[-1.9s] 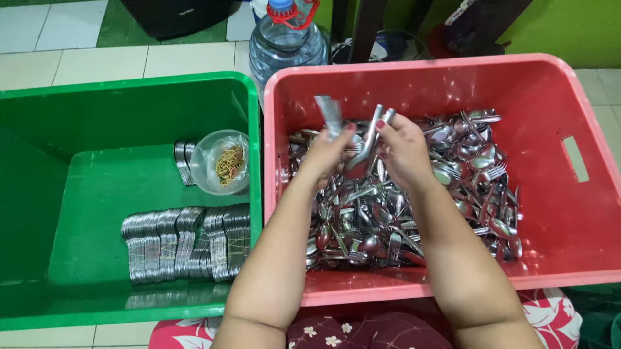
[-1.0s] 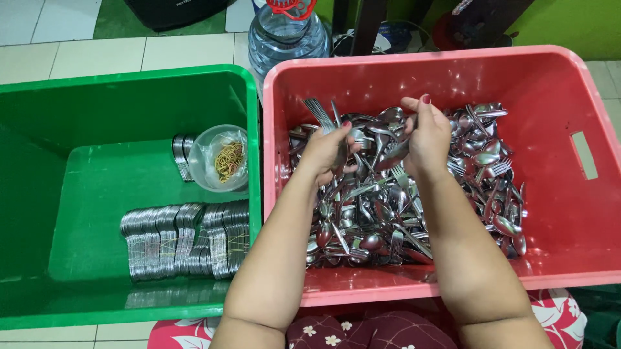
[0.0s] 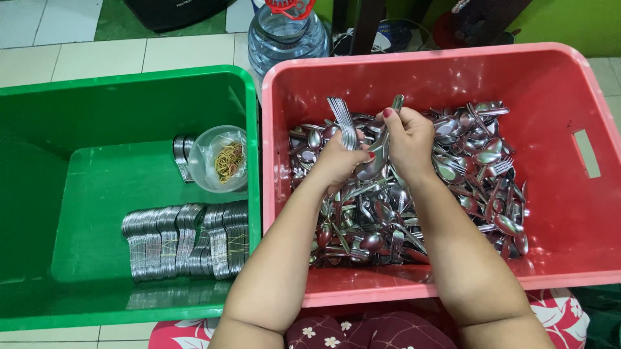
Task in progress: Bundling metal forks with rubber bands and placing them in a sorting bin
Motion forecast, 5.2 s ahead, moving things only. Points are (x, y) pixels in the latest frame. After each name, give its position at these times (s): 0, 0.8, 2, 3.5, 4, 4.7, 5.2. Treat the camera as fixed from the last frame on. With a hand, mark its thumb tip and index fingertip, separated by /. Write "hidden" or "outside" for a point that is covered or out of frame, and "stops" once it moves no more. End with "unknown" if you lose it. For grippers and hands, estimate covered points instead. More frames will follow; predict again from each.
stack of metal spoons: (346, 128) (367, 135) (371, 134) (318, 115) (319, 116) (371, 133) (366, 136)
metal spoon: (382, 143) (391, 130) hidden hidden hidden hidden hidden
metal spoon: hidden hidden hidden hidden (353, 175) (385, 142) (384, 146)
left hand: (369, 160)/(363, 138) (382, 174)/(374, 153) (382, 153)/(379, 150) (329, 114)/(334, 126) (337, 119)/(333, 123) (377, 154)/(377, 157) (385, 151)/(376, 152)
right hand: (387, 111)/(379, 114) (376, 124)/(384, 126) (385, 106)/(381, 124) (359, 185)/(354, 180) (365, 158)/(361, 155) (386, 105)/(394, 114) (383, 105)/(391, 117)

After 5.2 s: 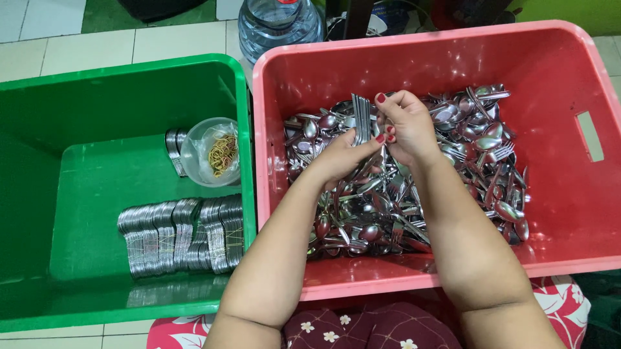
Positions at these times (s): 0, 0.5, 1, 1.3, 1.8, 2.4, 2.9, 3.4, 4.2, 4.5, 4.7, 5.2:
stack of metal spoons: (362, 124) (335, 108) (319, 102) (324, 104) (327, 107) (355, 118) (319, 102) (321, 103) (315, 105) (317, 106) (318, 106) (313, 104)
metal spoon: hidden hidden hidden hidden (368, 139) (372, 123) hidden hidden hidden hidden hidden hidden
metal spoon: hidden hidden hidden hidden hidden hidden hidden hidden (355, 149) (343, 102) (326, 99) hidden
left hand: (381, 139)/(373, 140) (356, 112)/(348, 113) (339, 102)/(334, 106) (343, 106)/(337, 109) (348, 115)/(343, 117) (369, 138)/(364, 134) (339, 107)/(334, 113) (339, 107)/(334, 112) (336, 107)/(331, 112) (335, 109)/(328, 112) (339, 103)/(331, 109) (328, 104)/(325, 108)
right hand: (379, 92)/(388, 104) (374, 113)/(373, 108) (339, 178)/(334, 171) (331, 177)/(332, 177) (379, 88)/(372, 90) (361, 102)/(362, 98) (341, 148)/(342, 148) (350, 185)/(342, 178) (362, 144)/(359, 143) (352, 125)/(351, 114) (340, 124)/(337, 122) (341, 167)/(340, 160)

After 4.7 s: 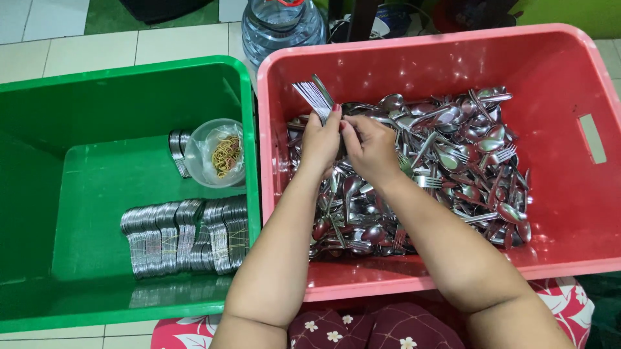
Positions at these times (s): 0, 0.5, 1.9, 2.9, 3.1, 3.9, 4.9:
stack of metal spoons: (321, 107) (316, 105) (329, 105) (340, 109) (329, 108) (326, 110) (333, 106)
metal spoon: hidden hidden (360, 109) (369, 104) (370, 111) (373, 115) hidden
left hand: (342, 103)/(334, 109) (331, 104)/(328, 108) (351, 109)/(340, 107) (361, 129)/(350, 116) (356, 114)/(343, 110) (348, 108)/(340, 105) (348, 102)/(349, 106)
right hand: (344, 124)/(341, 122) (343, 167)/(343, 160) (363, 105)/(358, 96) (362, 105)/(366, 94) (375, 104)/(371, 97) (376, 98)/(367, 98) (393, 110)/(385, 101)

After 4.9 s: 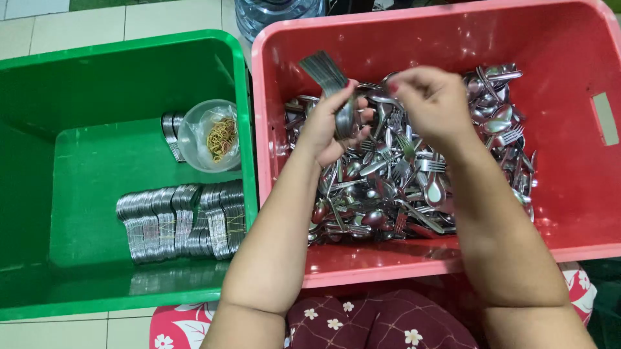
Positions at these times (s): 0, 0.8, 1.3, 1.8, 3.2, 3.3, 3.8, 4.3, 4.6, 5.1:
stack of metal spoons: (334, 86) (328, 81) (323, 80) (322, 81) (326, 83) (325, 83) (321, 87) (310, 89) (321, 89) (316, 84)
metal spoon: hidden hidden hidden hidden hidden hidden hidden (357, 112) (348, 85) hidden
left hand: (350, 82)/(351, 87) (343, 75)/(350, 88) (336, 76)/(346, 84) (337, 75)/(345, 89) (360, 90)/(339, 87) (353, 94)/(339, 88) (348, 94)/(339, 89) (338, 94)/(328, 90) (344, 90)/(333, 96) (343, 90)/(334, 83)
right hand: (398, 90)/(389, 80) (376, 156)/(373, 155) (382, 159)/(379, 164) (315, 192)/(314, 190) (352, 140)/(345, 137) (368, 122)/(362, 101) (319, 215)/(317, 203) (371, 123)/(364, 97) (364, 125)/(351, 135) (380, 106)/(372, 92)

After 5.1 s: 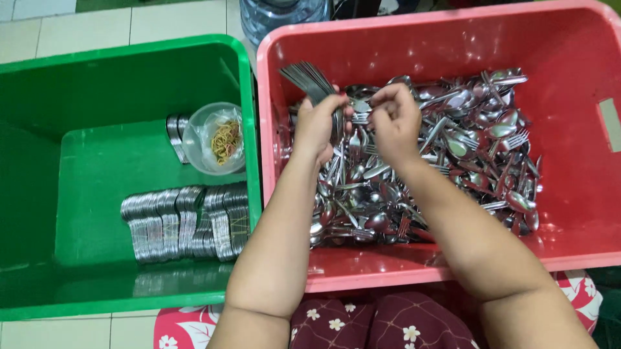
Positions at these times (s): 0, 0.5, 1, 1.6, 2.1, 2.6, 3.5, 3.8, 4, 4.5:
stack of metal spoons: (318, 90) (320, 89) (320, 91) (370, 105) (338, 91) (333, 90) (329, 100) (327, 100) (329, 100) (327, 95)
metal spoon: hidden hidden hidden hidden hidden hidden (378, 128) (344, 98) hidden hidden
left hand: (345, 97)/(336, 89) (345, 94)/(336, 90) (345, 98)/(334, 93) (388, 140)/(378, 121) (358, 99)/(350, 98) (352, 93)/(345, 95) (354, 107)/(341, 103) (346, 107)/(334, 106) (356, 110)/(338, 104) (348, 89)/(346, 94)
right hand: (381, 112)/(374, 99) (310, 184)/(305, 179) (382, 77)/(369, 79) (383, 80)/(382, 68) (394, 91)/(388, 83) (404, 163)/(411, 160) (389, 130)/(385, 133) (363, 142)/(359, 149) (347, 160)/(347, 161) (423, 114)/(420, 107)

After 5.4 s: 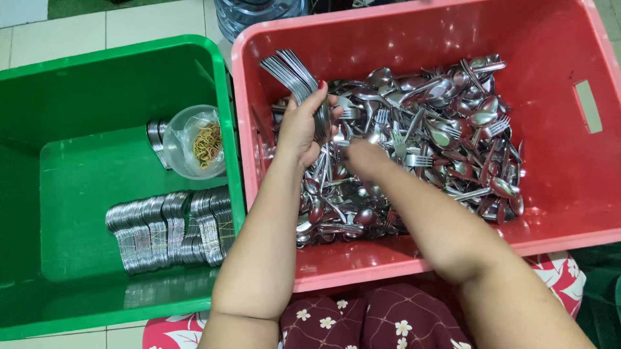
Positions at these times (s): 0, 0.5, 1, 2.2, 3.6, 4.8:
stack of metal spoons: (302, 84) (305, 84) (317, 101) (318, 104) (352, 111) (355, 113)
left hand: (322, 82)/(313, 90) (326, 84)/(316, 90) (338, 109)/(324, 111) (338, 110)/(325, 114) (370, 137)/(363, 133) (370, 146)/(363, 140)
right hand: (344, 165)/(349, 161) (415, 177)/(421, 166) (400, 180)/(410, 171) (413, 107)/(414, 99) (366, 83)/(358, 97) (371, 80)/(355, 72)

